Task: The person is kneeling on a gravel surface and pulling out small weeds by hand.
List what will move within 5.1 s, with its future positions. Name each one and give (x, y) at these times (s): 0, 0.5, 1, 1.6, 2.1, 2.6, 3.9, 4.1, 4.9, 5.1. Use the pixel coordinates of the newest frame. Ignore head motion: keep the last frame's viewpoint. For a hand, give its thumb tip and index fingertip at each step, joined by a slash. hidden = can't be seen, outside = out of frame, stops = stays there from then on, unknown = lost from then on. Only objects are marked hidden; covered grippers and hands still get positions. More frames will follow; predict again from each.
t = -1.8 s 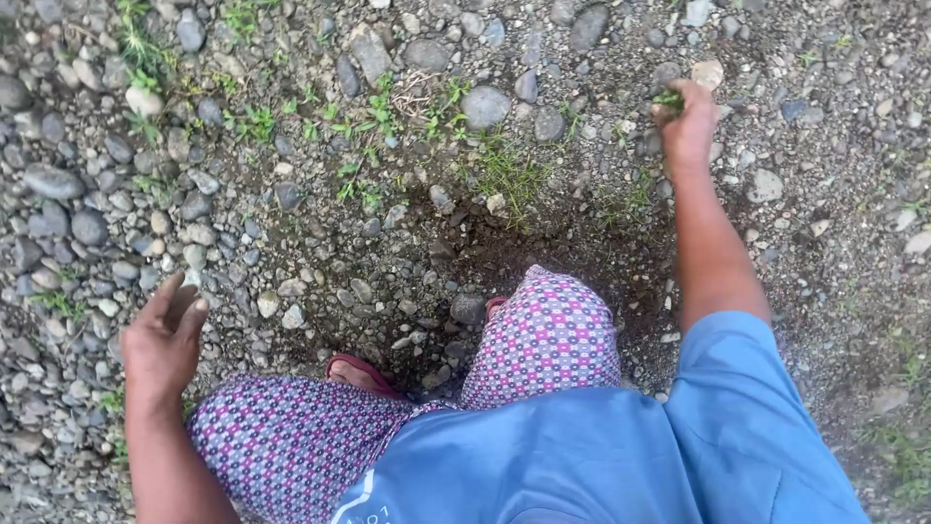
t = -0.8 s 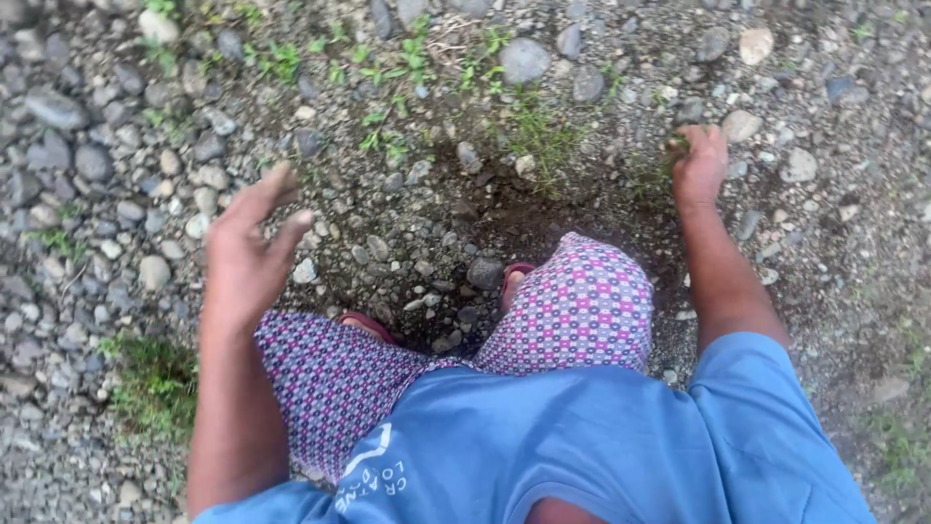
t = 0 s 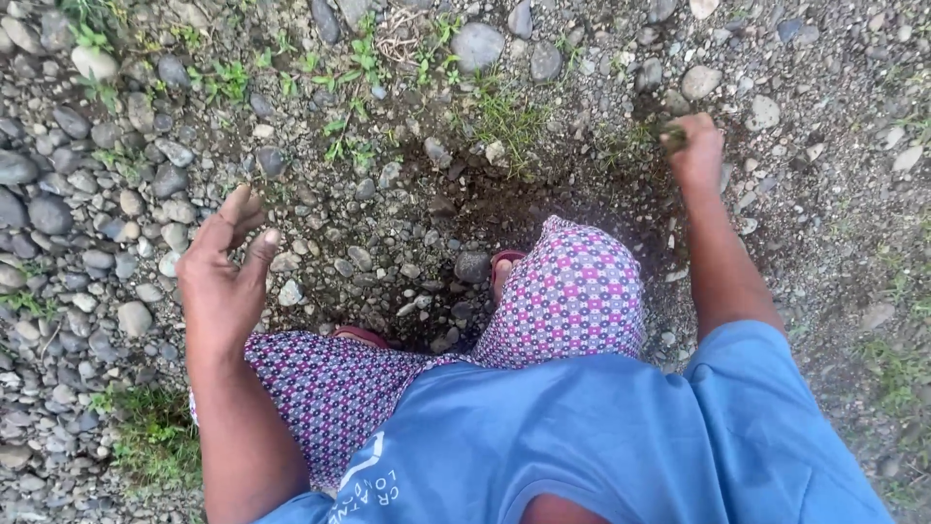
handful of green weeds: (673, 137) (650, 128) (716, 136) (665, 136) (649, 143) (648, 144) (656, 154) (631, 149) (672, 148) (654, 143)
left hand: (270, 235)/(248, 192) (267, 237)/(239, 193) (270, 235)/(243, 186) (301, 210)/(284, 166) (451, 209)/(459, 168) (332, 195)/(309, 136) (288, 209)/(261, 159) (282, 219)/(249, 167) (276, 227)/(246, 176) (276, 231)/(241, 180)
right hand: (662, 141)/(669, 132) (640, 121)/(654, 128) (711, 136)/(708, 141) (638, 140)/(650, 138) (642, 136)/(645, 137) (639, 138)/(642, 136) (650, 155)/(644, 154) (631, 141)/(628, 138) (678, 148)/(664, 148) (650, 131)/(646, 142)

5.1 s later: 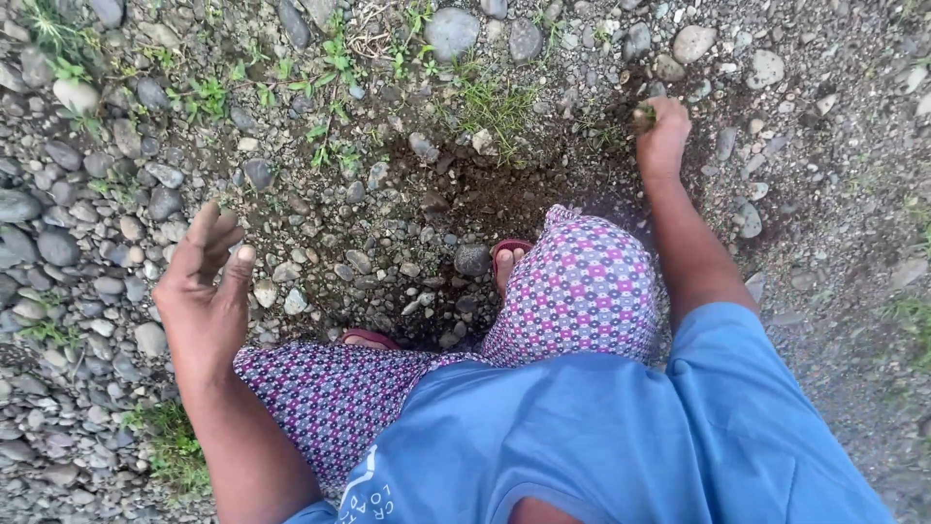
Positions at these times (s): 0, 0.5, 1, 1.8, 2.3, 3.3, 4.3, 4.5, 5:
handful of green weeds: (646, 115) (682, 151) (705, 135) hidden hidden (616, 130) (615, 185) (621, 185) (655, 91)
left hand: (249, 253)/(208, 206) (244, 254)/(210, 206) (245, 263)/(208, 215) (243, 251)/(198, 214) (220, 269)/(177, 225) (195, 298)/(155, 258) (181, 299)/(147, 263) (175, 301)/(140, 265) (176, 310)/(138, 270)
right hand: (639, 103)/(637, 115) (683, 148)/(670, 152) (698, 126)/(689, 130) (541, 67)/(549, 94) (325, 35)/(335, 44) (612, 123)/(607, 120) (613, 172)/(617, 179) (624, 176)/(619, 187) (666, 99)/(656, 74)

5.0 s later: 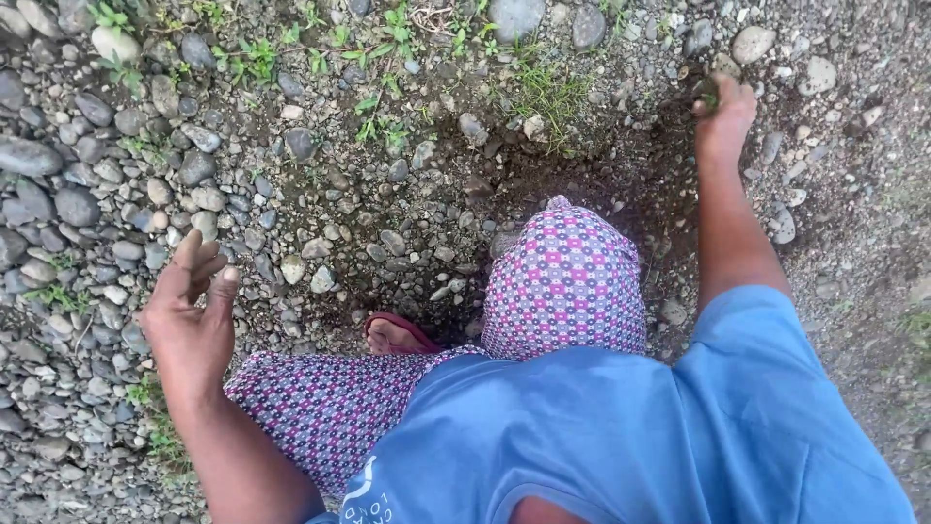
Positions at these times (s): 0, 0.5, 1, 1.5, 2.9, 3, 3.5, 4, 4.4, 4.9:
handful of green weeds: (706, 93) (758, 91) (591, 89) (598, 93) (575, 110) (590, 101) (566, 116) (566, 126) (573, 124) (631, 138)
left hand: (230, 276)/(195, 232) (221, 276)/(185, 228) (218, 280)/(185, 235) (211, 283)/(179, 244) (207, 288)/(165, 248) (205, 291)/(159, 250) (210, 292)/(156, 248) (202, 293)/(134, 250) (201, 294)/(163, 279) (204, 296)/(147, 257)
right hand: (715, 102)/(709, 76) (739, 86)/(740, 80) (586, 81)/(584, 77) (585, 99)/(592, 95) (566, 93)/(565, 108) (570, 93)/(575, 101) (564, 106)/(555, 109) (561, 135)/(551, 111) (559, 123)/(558, 130) (620, 152)/(619, 146)

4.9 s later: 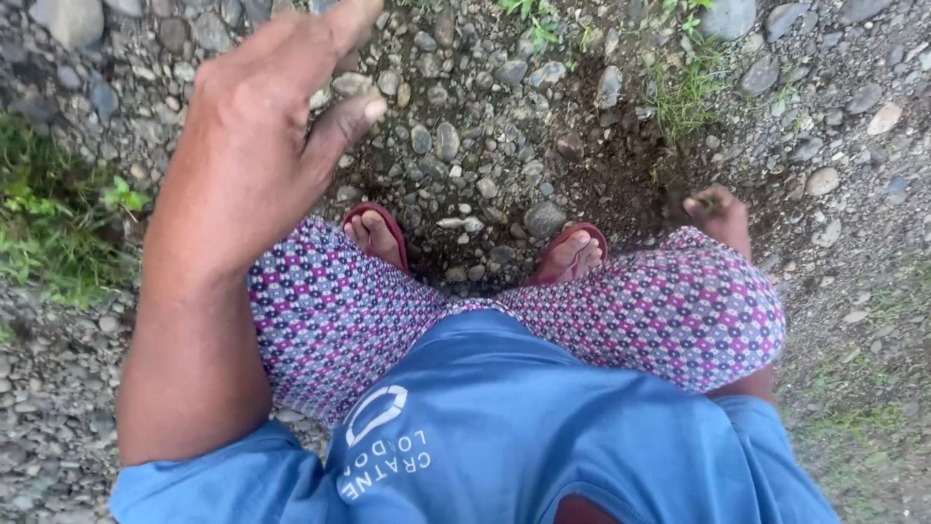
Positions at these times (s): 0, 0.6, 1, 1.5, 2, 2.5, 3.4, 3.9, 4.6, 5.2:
handful of green weeds: (707, 204) (670, 177) (710, 159) (698, 145) (683, 128) (747, 175) (774, 157) (743, 115) (787, 94) (769, 162)
left hand: (371, 100)/outside (390, 95)/(410, 9) (392, 85)/(392, 39) (372, 90)/outside (357, 90)/outside (348, 104)/outside (371, 97)/(382, 4) (394, 100)/(402, 1) (413, 83)/outside (445, 64)/outside
right hand: (690, 209)/(691, 203) (664, 168)/(662, 169) (695, 161)/(696, 155) (688, 140)/(687, 145) (677, 108)/(675, 120) (737, 167)/(744, 167) (758, 151)/(768, 153) (742, 130)/(741, 112) (780, 99)/(793, 83) (791, 137)/(793, 139)

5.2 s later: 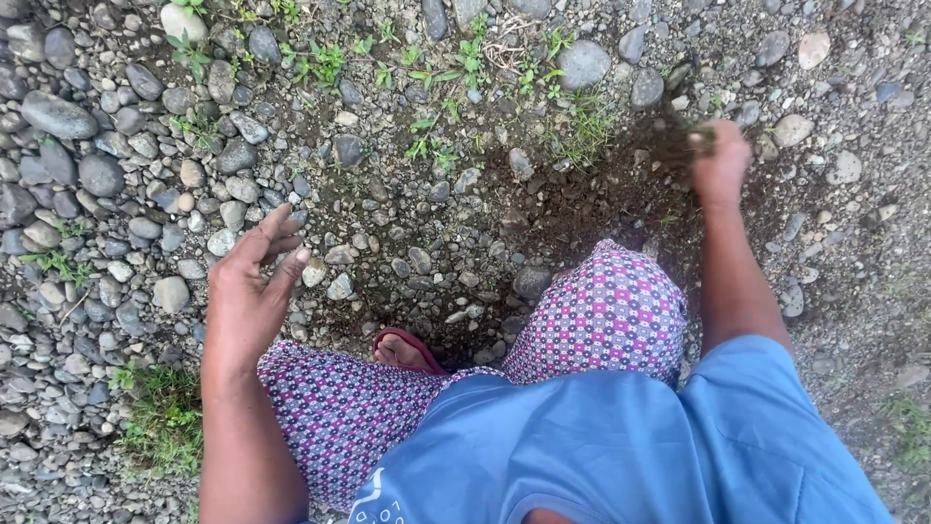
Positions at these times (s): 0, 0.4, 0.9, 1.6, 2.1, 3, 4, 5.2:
handful of green weeds: (701, 140) (722, 96) (781, 89) (712, 71) (674, 79) (443, 90) hidden hidden
left hand: (304, 256)/(289, 209) (308, 254)/(289, 203) (304, 249)/(285, 196) (310, 249)/(294, 195) (316, 247)/(296, 195) (383, 336)/(390, 342) (409, 347)/(418, 353) (378, 241)/(381, 214)
right hand: (708, 110)/(710, 112) (715, 97)/(719, 90) (772, 96)/(770, 89) (722, 80)/(702, 80) (685, 89)/(671, 91) (424, 97)/(443, 80) outside (520, 53)/(505, 37)

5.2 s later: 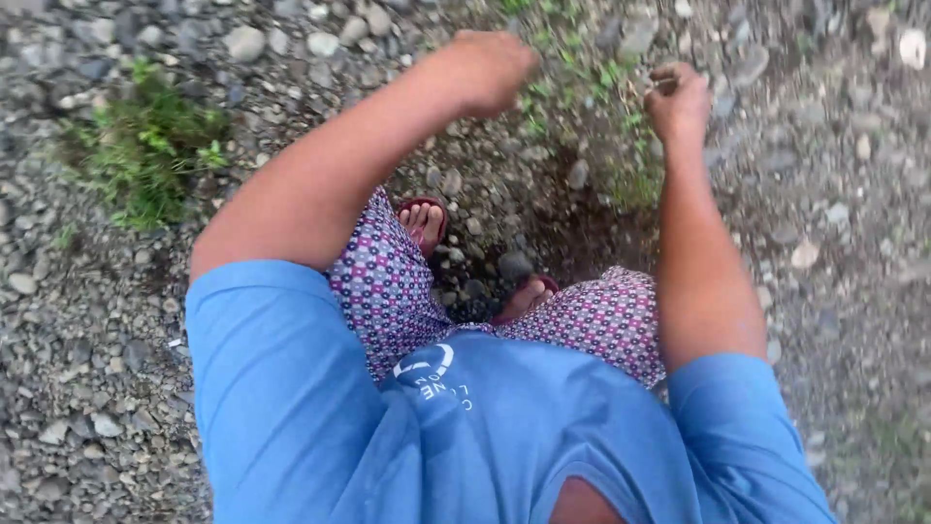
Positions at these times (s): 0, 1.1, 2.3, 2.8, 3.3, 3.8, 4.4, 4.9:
small tuft of grass: hidden (643, 202) (643, 209) (648, 197) (645, 208) (642, 219) (661, 242) (682, 248)
left hand: (502, 100)/(516, 87) (458, 135)/(456, 53) (433, 130)/(440, 42) (443, 139)/(444, 52) (447, 143)/(447, 59) (455, 141)/(456, 58) stops
right hand: (654, 95)/(653, 77) (636, 207)/(659, 198) (647, 202)/(662, 219) (649, 204)/(651, 216) (691, 243)/(694, 244) (633, 220)/(650, 217) (652, 235)/(661, 234) (680, 236)/(678, 236)

